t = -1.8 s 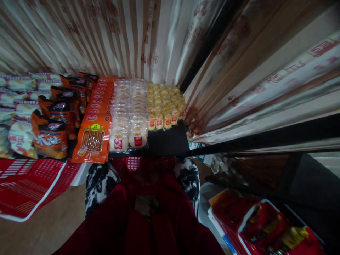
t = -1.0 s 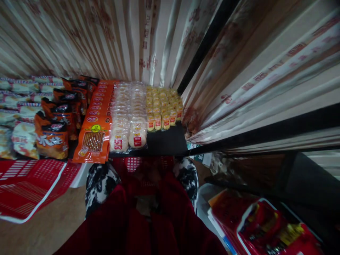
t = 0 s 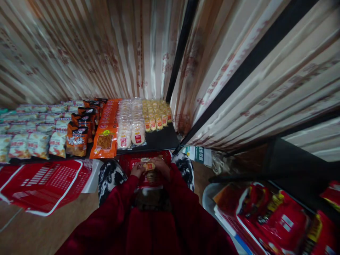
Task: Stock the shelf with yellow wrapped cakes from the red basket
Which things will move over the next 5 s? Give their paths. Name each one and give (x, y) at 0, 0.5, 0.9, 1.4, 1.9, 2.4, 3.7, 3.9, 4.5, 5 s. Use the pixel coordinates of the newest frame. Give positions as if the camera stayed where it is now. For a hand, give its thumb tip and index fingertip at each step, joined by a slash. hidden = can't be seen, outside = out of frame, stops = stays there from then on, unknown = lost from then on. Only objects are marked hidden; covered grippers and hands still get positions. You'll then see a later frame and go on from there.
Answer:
yellow wrapped cake: (148, 166) (152, 161) (152, 158) (156, 149) (162, 139) (166, 133) (171, 129) (171, 127) (171, 124) (171, 120)
left hand: (147, 168)/(144, 164) (150, 163)/(146, 161) (149, 156)/(148, 153) (153, 145)/(153, 142) (159, 140)/(159, 134) (164, 135)/(163, 128) (166, 130)/(169, 123) stops
right hand: (148, 158)/(148, 164) (151, 154)/(153, 159) (156, 153)/(153, 155) (157, 154)/(156, 146) (164, 145)/(164, 138) (168, 138)/(168, 131) (171, 131)/(175, 127) unknown

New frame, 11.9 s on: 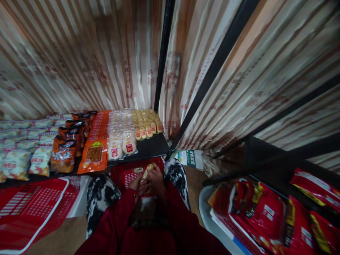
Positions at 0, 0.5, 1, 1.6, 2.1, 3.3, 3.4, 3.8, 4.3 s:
yellow wrapped cake: (148, 172) (149, 165) (148, 165) (150, 160) (151, 145) (156, 132) stops
left hand: (142, 174)/(143, 178) (148, 168)/(147, 172) (147, 164)/(142, 169) (147, 155)/(146, 154) (150, 144)/(147, 140) (152, 140)/(154, 135) stops
right hand: (148, 170)/(151, 164) (151, 163)/(152, 157) (152, 163)/(152, 160) (150, 164)/(149, 156) (155, 148)/(155, 144) (157, 136)/(159, 133) stops

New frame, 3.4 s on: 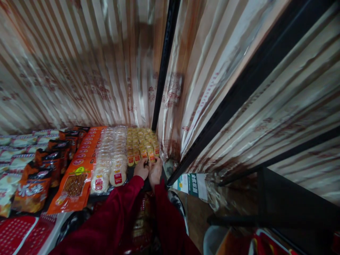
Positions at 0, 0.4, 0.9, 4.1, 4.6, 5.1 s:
right hand: (152, 162)/(154, 158) (153, 163)/(152, 157) (153, 164)/(153, 156) (116, 224)/(117, 215) (136, 216)/(131, 207) (129, 224)/(127, 214)

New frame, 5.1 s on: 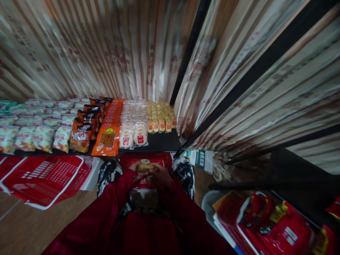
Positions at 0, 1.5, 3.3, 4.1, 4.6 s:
yellow wrapped cake: (145, 168) (150, 164) (162, 149) (172, 137) (174, 131)
right hand: (151, 171)/(148, 165) (154, 158)/(152, 155) (167, 150)/(166, 149) (171, 141)/(174, 135) unknown

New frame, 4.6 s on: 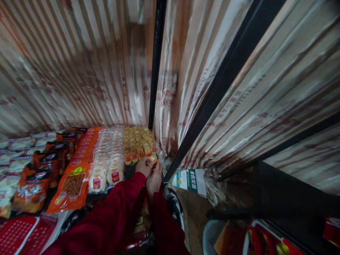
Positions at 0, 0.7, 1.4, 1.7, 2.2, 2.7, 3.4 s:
yellow wrapped cake: (152, 159) (155, 154) stops
left hand: (153, 164)/(152, 162) (154, 157)/(154, 158) (154, 154)/(153, 152) (152, 156)/(151, 150) (148, 159)/(152, 155) (147, 161)/(149, 156) (147, 164)/(150, 160)

